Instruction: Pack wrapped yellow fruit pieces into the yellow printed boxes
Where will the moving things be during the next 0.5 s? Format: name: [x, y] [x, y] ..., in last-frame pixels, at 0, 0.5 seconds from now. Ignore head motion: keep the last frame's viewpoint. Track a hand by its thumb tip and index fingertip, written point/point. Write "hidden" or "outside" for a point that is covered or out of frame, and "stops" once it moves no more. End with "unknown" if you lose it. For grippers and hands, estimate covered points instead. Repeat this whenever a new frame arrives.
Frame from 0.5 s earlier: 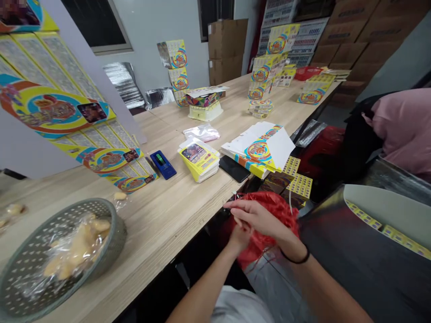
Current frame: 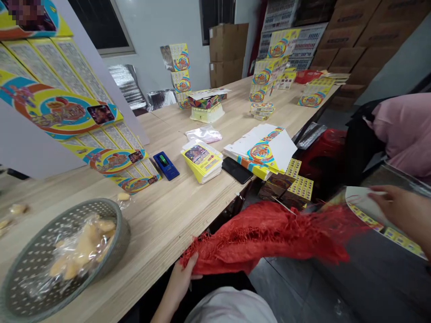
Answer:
red woven bag: [263, 238] [264, 250]
left hand: [198, 250]/[199, 247] [211, 230]/[212, 230]
right hand: [351, 190]/[355, 196] [295, 239]/[289, 232]

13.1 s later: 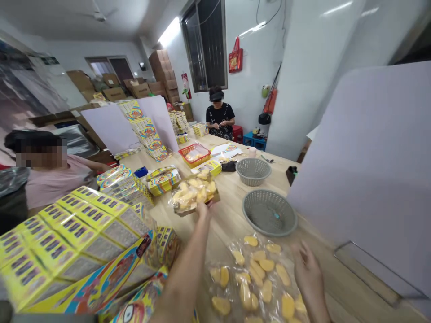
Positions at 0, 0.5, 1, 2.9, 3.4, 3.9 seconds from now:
gold cardboard tray: [195, 194] outside hidden hidden hidden hidden
left hand: [205, 194]/[206, 196] outside unknown
right hand: [294, 244]/[300, 241] outside unknown

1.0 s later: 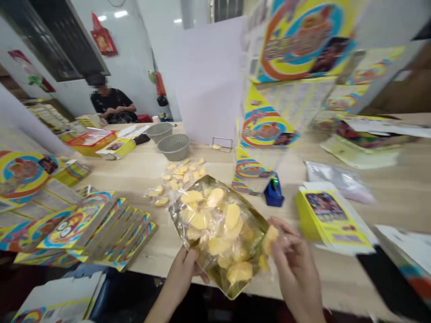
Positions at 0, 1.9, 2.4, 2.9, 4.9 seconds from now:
gold cardboard tray: [219, 235] hidden hidden hidden outside
left hand: [201, 249]/[203, 252] outside outside outside outside

